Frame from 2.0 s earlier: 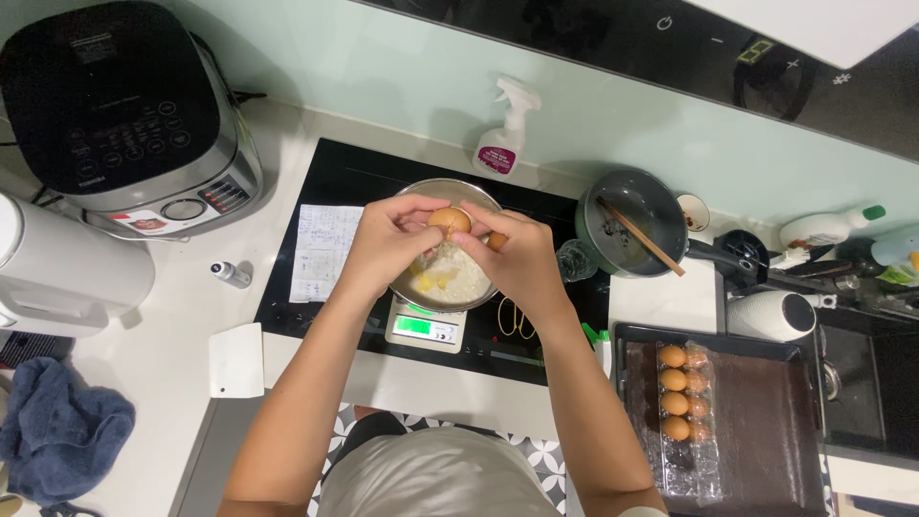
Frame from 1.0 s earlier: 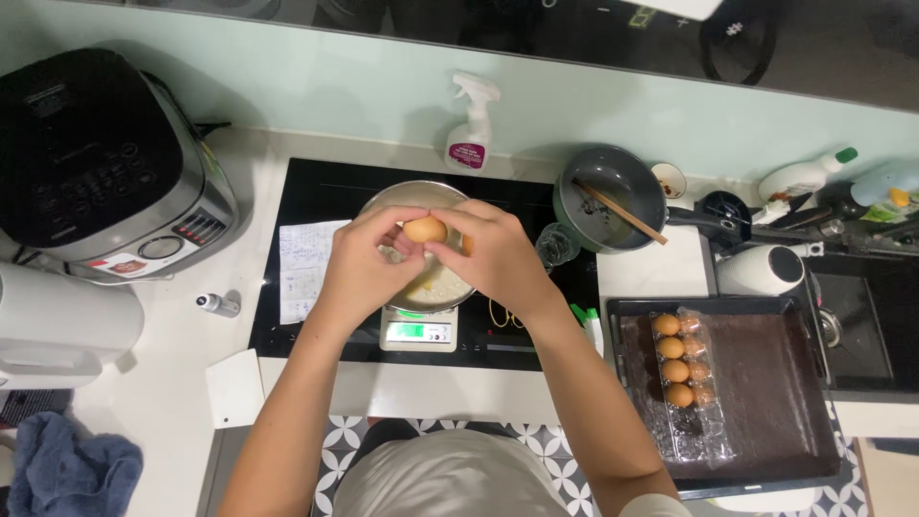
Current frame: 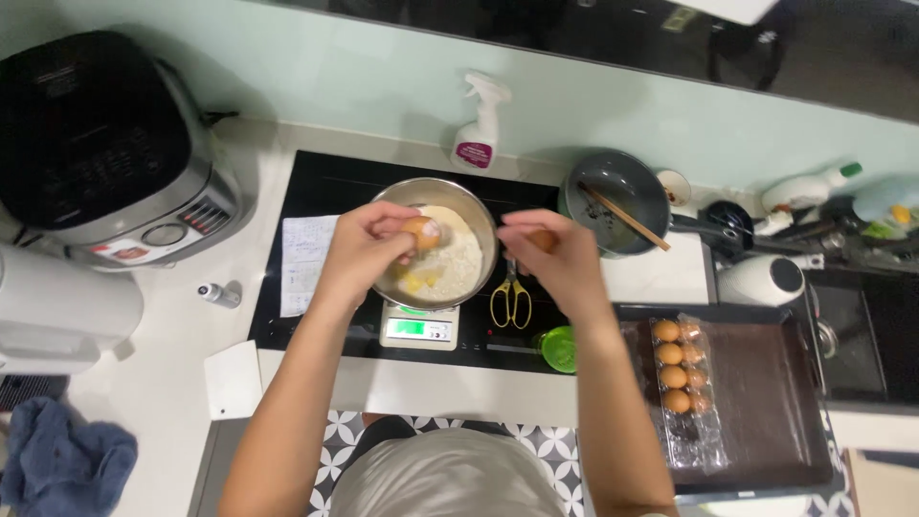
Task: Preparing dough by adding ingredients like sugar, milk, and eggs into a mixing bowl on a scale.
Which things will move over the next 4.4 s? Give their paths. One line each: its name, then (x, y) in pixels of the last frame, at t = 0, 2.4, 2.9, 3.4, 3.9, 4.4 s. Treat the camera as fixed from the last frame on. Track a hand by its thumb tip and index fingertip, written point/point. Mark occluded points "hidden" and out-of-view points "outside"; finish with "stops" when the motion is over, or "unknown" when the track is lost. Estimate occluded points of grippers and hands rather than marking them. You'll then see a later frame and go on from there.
darker brown egg: (541, 241) hidden hidden (605, 322) (469, 234) (467, 234)

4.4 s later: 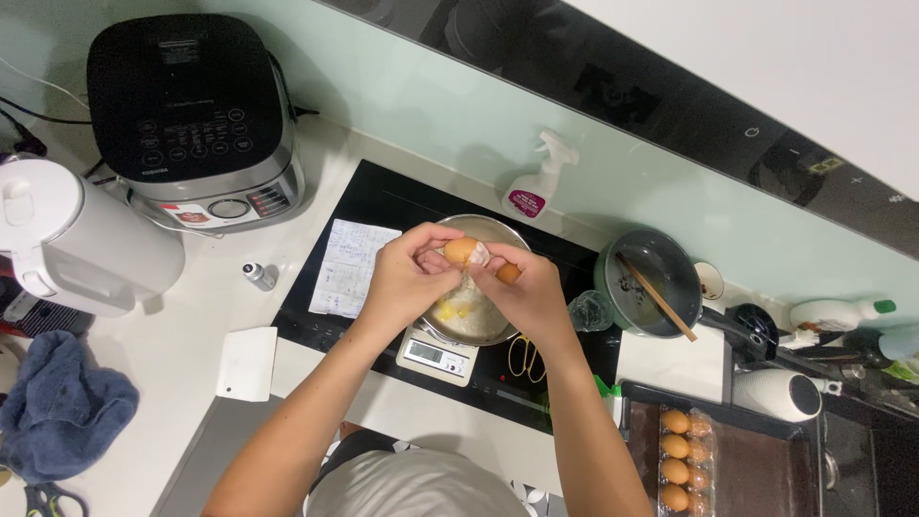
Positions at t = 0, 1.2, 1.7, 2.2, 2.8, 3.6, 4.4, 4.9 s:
light brown egg: (464, 253) (458, 249) (459, 247) (460, 250) (465, 246) (480, 237) (499, 232) (499, 228)
darker brown egg: (507, 273) (500, 272) (500, 270) (501, 270) (508, 268) (515, 271) (527, 274) hidden
left hand: (459, 272)/(462, 239) (462, 266)/(459, 237) (465, 263)/(460, 234) (464, 268)/(461, 238) (459, 269)/(468, 235) (465, 255)/(481, 225) (477, 245)/(499, 225) (479, 244)/(496, 226)
right hand: (474, 268)/(477, 247) (477, 254)/(485, 249) (475, 258)/(481, 247) (480, 259)/(486, 251) (484, 264)/(490, 255) (493, 255)/(501, 247) (508, 255)/(516, 249) (508, 252)/(515, 245)

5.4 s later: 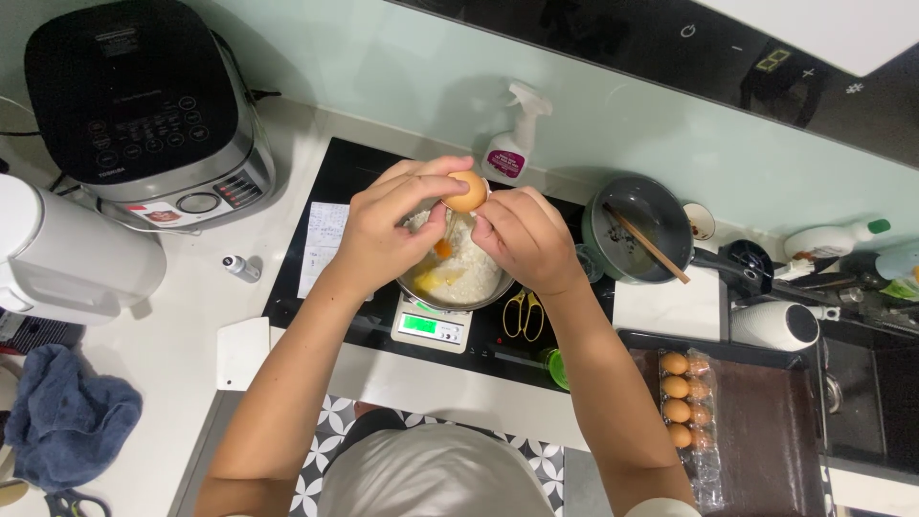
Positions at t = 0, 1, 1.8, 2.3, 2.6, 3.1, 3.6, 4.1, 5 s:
light brown egg: (465, 191) (470, 187) (472, 185) (455, 220) (520, 251) outside outside hidden hidden
darker brown egg: hidden hidden hidden (487, 192) (570, 244) outside outside outside (338, 378)
left hand: (444, 207)/(459, 185) (444, 200)/(463, 184) (444, 196)/(464, 178) (432, 224)/(436, 205) (432, 230)/(437, 219) outside outside outside (352, 385)/(332, 361)
right hand: (481, 212)/(482, 204) (483, 208)/(486, 201) (483, 206)/(486, 198) (471, 213)/(473, 203) (536, 256)/(544, 254) outside outside outside (511, 416)/(512, 387)

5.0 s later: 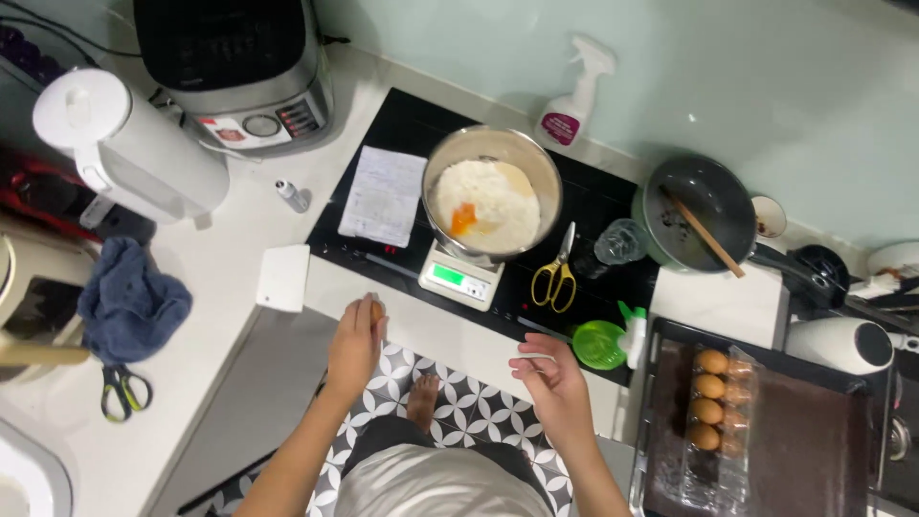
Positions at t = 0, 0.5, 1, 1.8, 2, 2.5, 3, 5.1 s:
darker brown egg: (372, 312) (378, 285) (500, 164) (496, 159) (495, 159) (498, 160) (515, 138) hidden
dark blue towel: (131, 302) (131, 302) (131, 302) (131, 302) (131, 302) (131, 302) (131, 302) (65, 303)
left hand: (383, 320)/(368, 295) (393, 288)/(379, 265) (491, 169)/(502, 153) (494, 175)/(496, 145) (493, 175)/(496, 143) (486, 175)/(496, 142) (472, 164)/(501, 134) (168, 312)/(144, 277)
right hand: (521, 367)/(527, 342) (508, 283)/(509, 268) (510, 183)/(509, 148) (499, 174)/(504, 146) (499, 171)/(505, 145) (503, 173)/(507, 144) (526, 164)/(516, 135) (605, 438)/(591, 424)

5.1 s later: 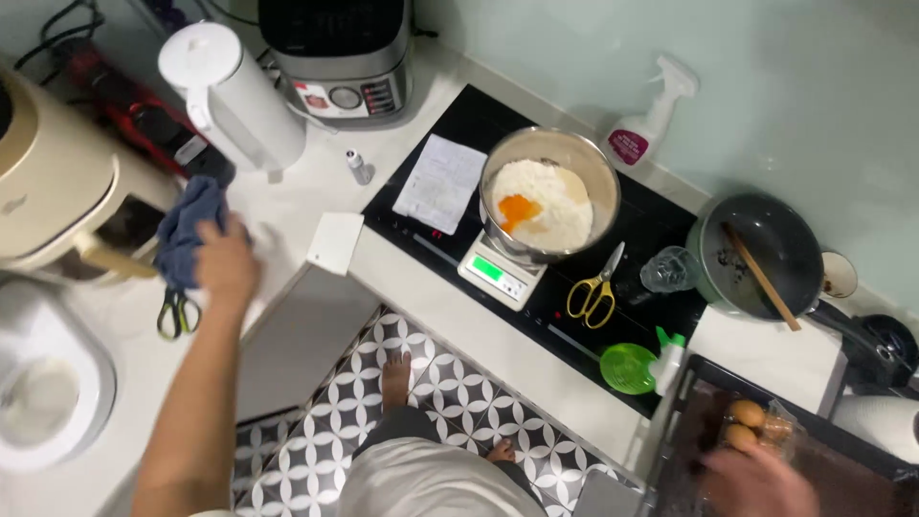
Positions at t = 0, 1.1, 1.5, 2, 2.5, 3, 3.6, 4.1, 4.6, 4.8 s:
dark blue towel: (191, 230) (259, 215) stops
small grey flip-cap bottle: (358, 167) (358, 167) (353, 182) (409, 199) (414, 139) (440, 123) (488, 147) (494, 152) (491, 156) (489, 158)
left hand: (258, 258)/(248, 224) (287, 232)/(256, 191) (374, 201)/(350, 179) (430, 231)/(417, 216) (440, 195)/(440, 165) (460, 184)/(464, 163) (488, 188)/(486, 161) (477, 179)/(486, 163) (474, 181)/(482, 170) (473, 182)/(482, 170)
right hand: (642, 477)/(629, 460) (470, 327)/(476, 309) (492, 349)/(499, 323) (452, 226)/(458, 193) (465, 171)/(458, 117) (486, 154)/(469, 105) (566, 184)/(547, 192) (523, 358)/(519, 374) (520, 363)/(516, 383) (521, 364)/(517, 383)

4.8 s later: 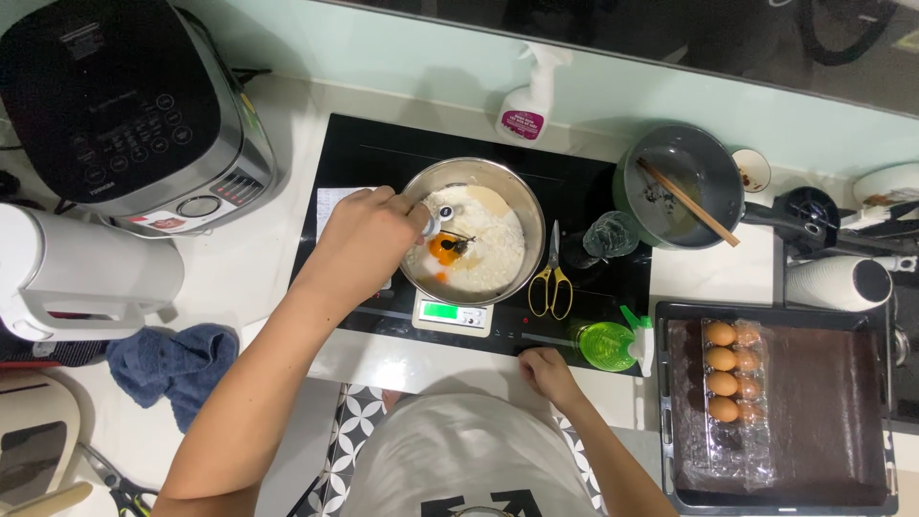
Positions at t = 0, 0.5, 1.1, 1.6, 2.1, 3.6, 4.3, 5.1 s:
small grey flip-cap bottle: (428, 225) (414, 214) (427, 231) (409, 216) (423, 225) (419, 231) (391, 213) (422, 242)
left hand: (413, 240)/(416, 223) (427, 231)/(421, 203) (401, 243)/(415, 226) (420, 233)/(412, 209) (418, 240)/(419, 212) (399, 241)/(410, 224) (385, 218)/(401, 201) (415, 259)/(416, 239)

